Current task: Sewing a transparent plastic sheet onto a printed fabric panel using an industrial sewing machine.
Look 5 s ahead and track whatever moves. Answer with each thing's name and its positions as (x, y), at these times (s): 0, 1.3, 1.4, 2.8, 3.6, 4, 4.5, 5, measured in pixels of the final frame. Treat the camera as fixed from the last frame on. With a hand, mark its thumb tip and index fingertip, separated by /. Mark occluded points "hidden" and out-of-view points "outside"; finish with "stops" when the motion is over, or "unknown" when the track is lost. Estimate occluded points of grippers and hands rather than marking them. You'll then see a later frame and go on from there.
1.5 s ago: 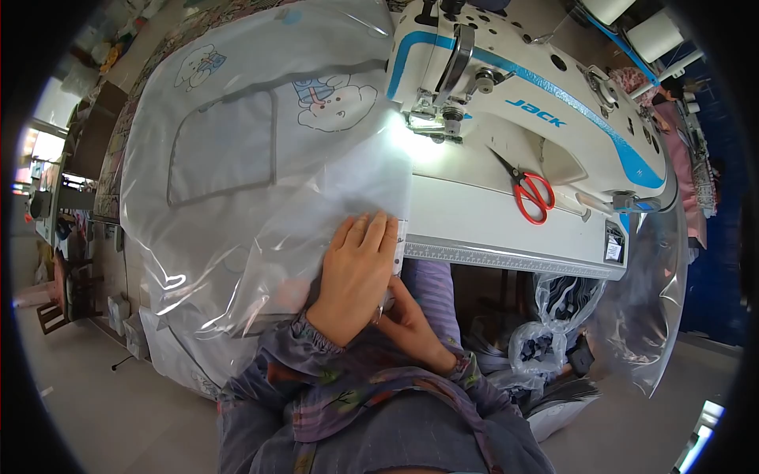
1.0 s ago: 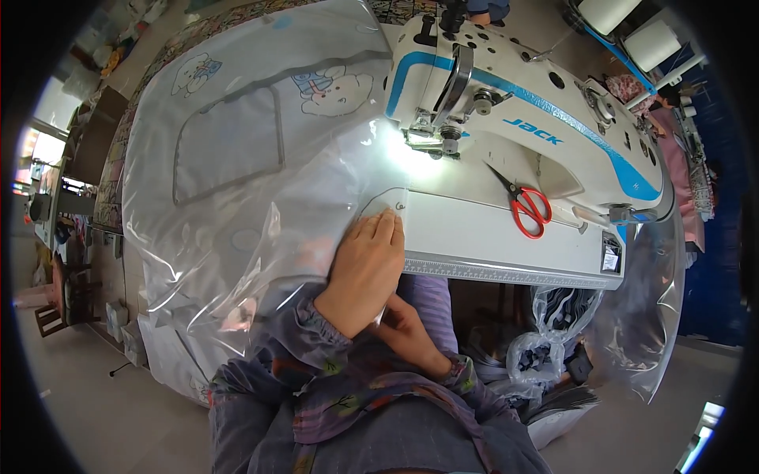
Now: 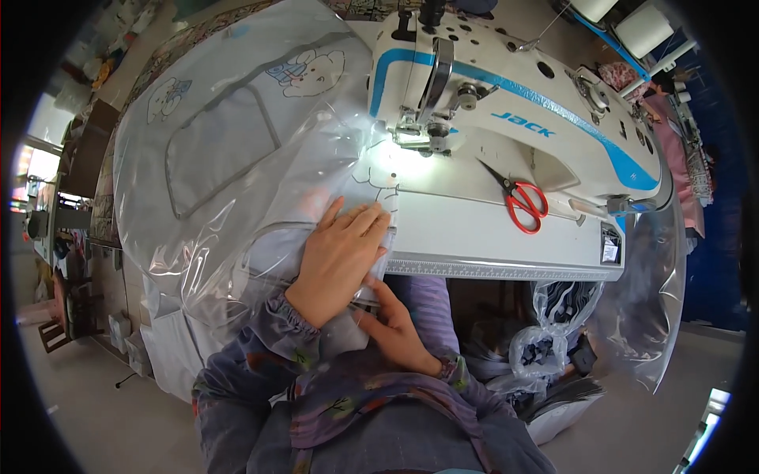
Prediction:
grey cartoon-printed fabric panel: (279, 213) (279, 196) (277, 195) (279, 213) (283, 232) (277, 202) stops
transparent plastic sheet: (237, 190) (227, 183) (220, 177) (183, 116) (196, 158) stops
narrow grey fabric strip: hidden hidden hidden hidden (484, 367) (488, 340) (501, 244) (488, 279)
left hand: (377, 250)/(386, 218) (380, 202)/(392, 173) (381, 215)/(392, 184) (282, 96)/(288, 82) (309, 184)/(310, 162) (472, 342)/(489, 328) (501, 210)/(517, 217) (482, 291)/(479, 271)
right hand: (354, 318)/(358, 275) (348, 306)/(343, 269) (343, 315)/(330, 291) (377, 335)/(385, 299) (497, 365)/(493, 370) (449, 355)/(447, 351) (496, 258)/(494, 274) (496, 291)/(494, 283)

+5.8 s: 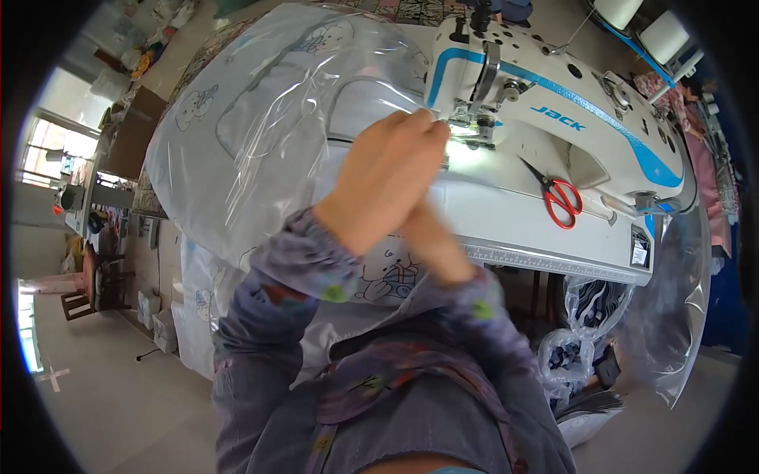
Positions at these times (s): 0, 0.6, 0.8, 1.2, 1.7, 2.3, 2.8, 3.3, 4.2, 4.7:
grey cartoon-printed fabric panel: (308, 172) (323, 172) (329, 172) (336, 178) (325, 179) (336, 180) (341, 174) (348, 162) (328, 208) (313, 242)
transparent plastic sheet: (255, 142) (255, 142) (255, 142) (268, 132) (261, 131) (270, 125) (270, 123) (270, 119) (260, 108) (260, 108)
narrow grey fabric strip: (458, 194) (416, 161) (428, 164) (437, 163) (428, 162) (436, 156) (439, 143) (432, 128) hidden hidden
left hand: (428, 153)/(440, 139) (403, 196)/(409, 179) (416, 184)/(428, 168) (421, 189)/(439, 170) (402, 182)/(426, 170) (416, 183)/(437, 163) (422, 173)/(443, 154) (427, 154)/(441, 143) (302, 286)/(300, 280) (199, 216)/(197, 217)
right hand: (380, 211)/(374, 200) (435, 159)/(438, 167) (442, 161)/(446, 168) (459, 285)/(460, 273) (404, 303)/(383, 277) (429, 197)/(432, 164) (438, 181)/(442, 153) (493, 140)/(491, 137) (342, 332)/(337, 310) (451, 390)/(428, 372)

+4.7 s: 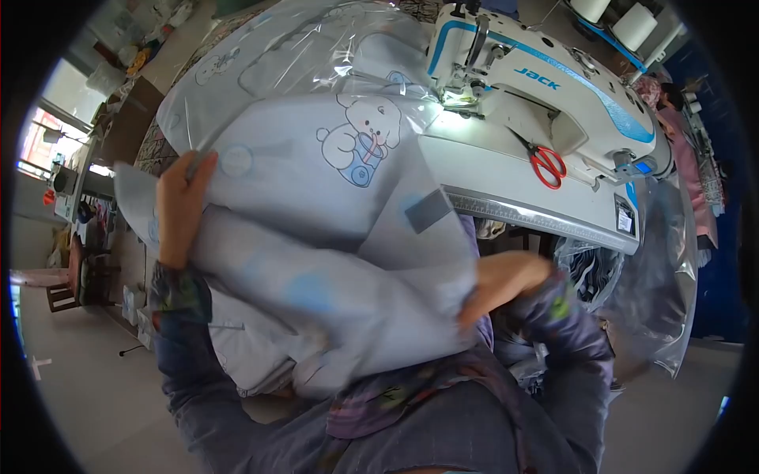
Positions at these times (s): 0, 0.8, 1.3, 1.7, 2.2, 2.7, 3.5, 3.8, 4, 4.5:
grey cartoon-printed fabric panel: (314, 201) (352, 171) (350, 161) (347, 152) (341, 162) (339, 133) (336, 134) (335, 136) (336, 143) (337, 145)
left hand: (211, 159)/(206, 166) (406, 158)/(424, 141) (417, 157)/(429, 148) (415, 140)/(426, 129) (292, 102)/(289, 90) (408, 102)/(418, 98) (415, 123)/(429, 116) (414, 124)/(420, 121) (421, 129)/(425, 126) (423, 134)/(429, 129)
right hand: (462, 331)/(434, 317) (459, 174)/(450, 153) (456, 176)/(443, 155) (450, 158)/(437, 134) (446, 147)/(437, 125) (430, 152)/(427, 127) (444, 146)/(436, 123) (448, 150)/(441, 130) (444, 148)/(440, 131) (446, 155)/(445, 140)

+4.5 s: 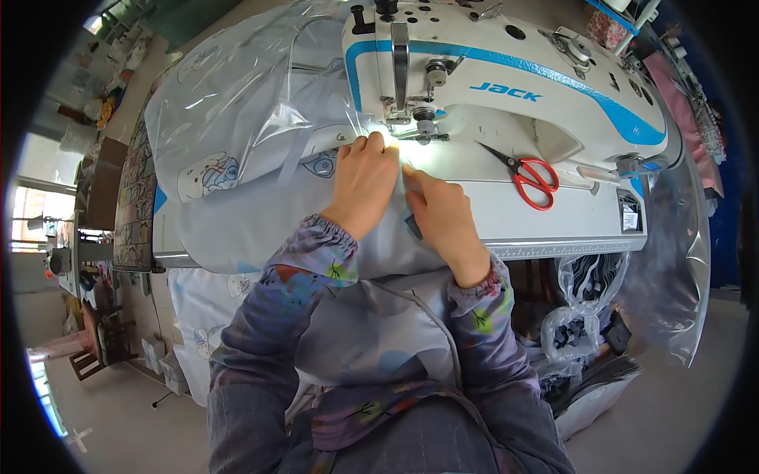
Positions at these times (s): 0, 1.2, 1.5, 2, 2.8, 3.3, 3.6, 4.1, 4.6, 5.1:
grey cartoon-printed fabric panel: (291, 201) (289, 209) (275, 222) (265, 238) (280, 217) (285, 222) (292, 229) (290, 208) (292, 183) (320, 217)
transparent plastic sheet: (249, 101) (234, 120) (237, 103) (217, 130) (254, 120) (250, 121) (253, 129) (242, 124) (234, 104) (224, 91)
left hand: (382, 169)/(387, 161) (250, 263)/(265, 278) (186, 138)/(193, 156) (169, 113)/(191, 117) (328, 262)/(347, 228) (356, 227)/(366, 205) (377, 235)/(385, 213) (377, 206)/(386, 184) (378, 176)/(378, 169) (226, 290)/(227, 283)
right hand: (412, 192)/(409, 171) (402, 263)/(387, 278) (320, 267)/(303, 271) (325, 269)/(301, 262) (439, 279)/(444, 247) (406, 309)/(397, 257) (426, 320)/(407, 260) (414, 291)/(393, 233) (394, 240)/(376, 193) (459, 285)/(424, 282)

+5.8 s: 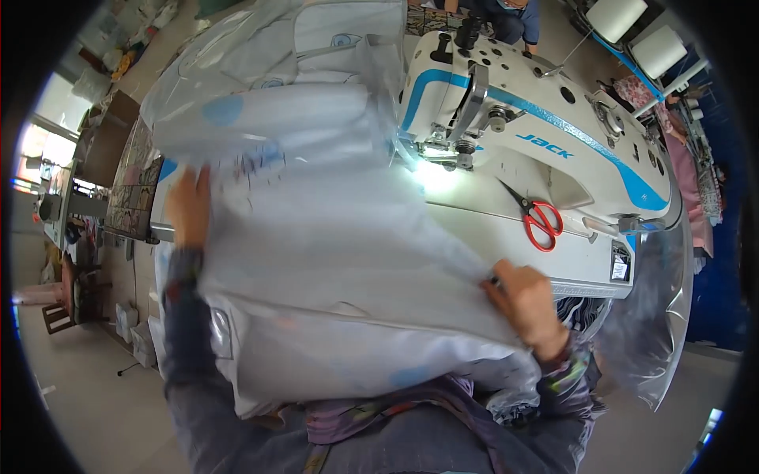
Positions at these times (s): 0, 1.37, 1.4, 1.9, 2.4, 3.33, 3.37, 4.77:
grey cartoon-printed fabric panel: (326, 225) (317, 203) (317, 203) (314, 184) (312, 206) (341, 189) (347, 191) (321, 188)
transparent plastic sheet: (267, 65) (283, 86) (282, 85) (282, 68) (313, 27) (313, 27) (313, 27) (293, 55)
left hand: (208, 169)/(196, 181) (399, 199)/(401, 193) (401, 199)/(402, 192) (402, 187)/(408, 180) (201, 257)/(196, 250) (221, 125)/(193, 118) (252, 120)/(226, 101) (399, 180)/(403, 175)
right hand: (488, 287)/(500, 279) (428, 248)/(416, 222) (428, 248)/(416, 222) (435, 218)/(422, 192) (510, 311)/(475, 283) (473, 263)/(479, 229) (465, 243)/(470, 209) (416, 224)/(415, 195)

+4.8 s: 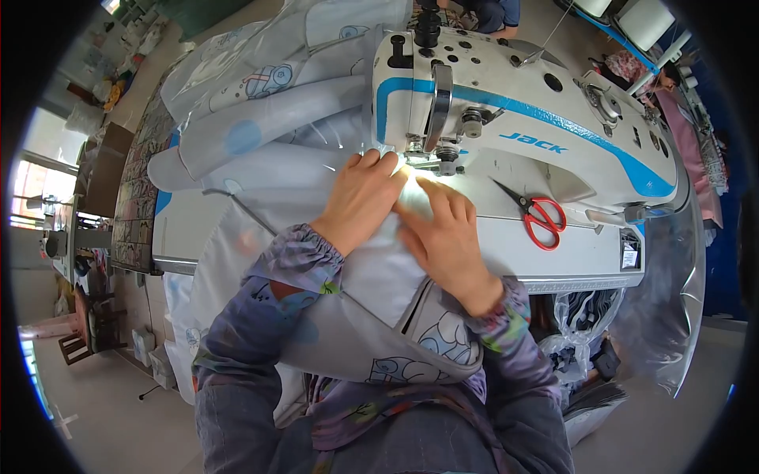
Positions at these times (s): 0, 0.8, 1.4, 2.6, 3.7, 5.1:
grey cartoon-printed fabric panel: (308, 207) (304, 213) (298, 205) (289, 194) (286, 192) (290, 224)
transparent plastic sheet: (261, 77) (265, 72) (263, 70) (257, 103) (237, 166) (226, 207)
left hand: (388, 190)/(391, 185) (393, 199)/(395, 193) (385, 191)/(396, 179) (251, 222)/(244, 208) (293, 328)/(290, 306) (394, 225)/(397, 203)
right hand: (409, 234)/(405, 204) (350, 274)/(350, 233) (328, 272)/(323, 227) (259, 146)/(269, 145) (241, 313)/(223, 278) (386, 289)/(388, 243)

